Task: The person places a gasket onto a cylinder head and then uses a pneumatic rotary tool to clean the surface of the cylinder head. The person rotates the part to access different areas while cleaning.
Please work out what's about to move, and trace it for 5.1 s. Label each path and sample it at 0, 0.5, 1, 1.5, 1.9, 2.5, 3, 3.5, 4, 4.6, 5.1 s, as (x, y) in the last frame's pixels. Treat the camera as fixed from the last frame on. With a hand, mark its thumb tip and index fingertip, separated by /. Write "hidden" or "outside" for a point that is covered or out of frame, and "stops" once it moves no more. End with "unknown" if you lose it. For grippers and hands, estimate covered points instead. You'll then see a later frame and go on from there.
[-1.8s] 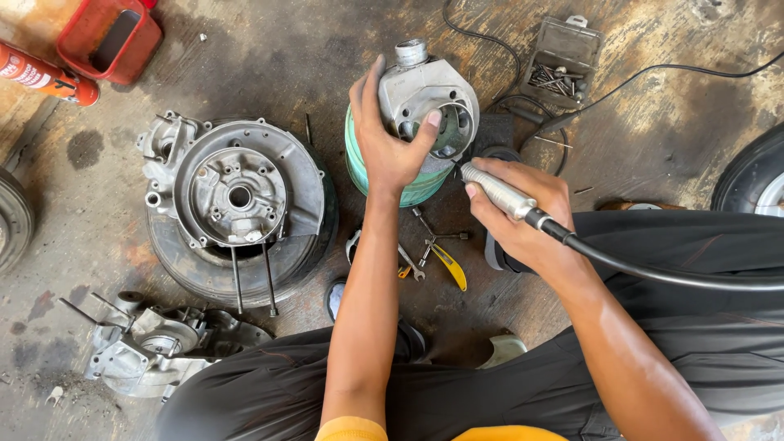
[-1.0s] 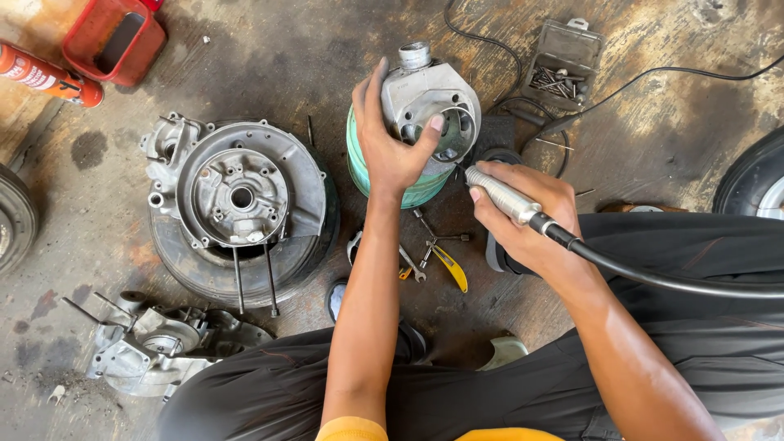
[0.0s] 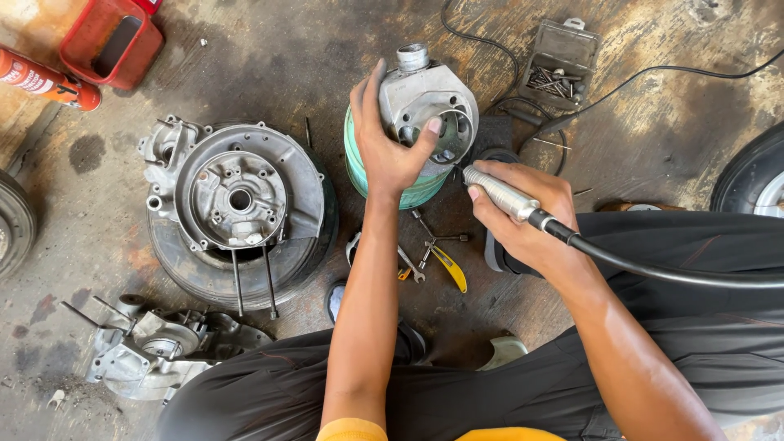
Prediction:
silver finned engine cylinder: (430, 111) (429, 112) (428, 112) (427, 111) (426, 111) (427, 110) (427, 109) (426, 110) (427, 109) (414, 107) (417, 104)
silver rotary tool with black hose: (501, 195) (502, 196) (502, 197) (498, 196) (501, 198) (496, 194) (498, 197) (497, 194) (503, 196) (580, 233) (571, 234)
left hand: (437, 122)/(383, 66) (437, 121)/(382, 66) (436, 122)/(381, 66) (436, 121)/(380, 65) (434, 121)/(378, 66) (434, 121)/(378, 66) (436, 118)/(377, 65) (434, 121)/(379, 65) (438, 118)/(379, 64) (408, 110)/(364, 63) (405, 107)/(371, 56)
right hand: (478, 196)/(480, 167) (479, 197)/(479, 169) (478, 198)/(478, 169) (474, 198)/(476, 168) (477, 199)/(479, 168) (473, 196)/(477, 167) (475, 198)/(477, 167) (475, 195)/(478, 167) (479, 198)/(481, 167) (534, 222)/(547, 192) (527, 225)/(540, 191)

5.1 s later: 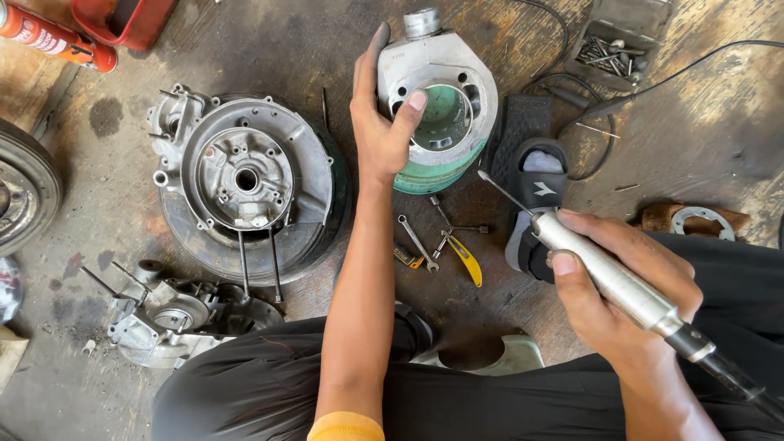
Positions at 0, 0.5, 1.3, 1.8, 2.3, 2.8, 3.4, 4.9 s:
silver finned engine cylinder: (437, 92) (438, 95) (449, 95) (443, 97) (446, 99) (449, 97) (452, 102) (453, 103)
silver rotary tool with black hose: (605, 273) (581, 268) (561, 266) (547, 270) (552, 271) (543, 277) (516, 264) (496, 244)
left hand: (422, 98)/(386, 32) (428, 108)/(391, 32) (464, 108)/(428, 17) (427, 93)/(421, 13) (440, 88)/(401, 43) (440, 92)/(412, 42) (456, 99)/(414, 38) (457, 99)/(421, 45)
right hand: (552, 255)/(573, 215) (535, 255)/(550, 216) (518, 259)/(528, 220) (506, 265)/(518, 222) (511, 262)/(522, 221) (503, 272)/(515, 231) (485, 264)/(493, 224) (471, 246)/(476, 203)

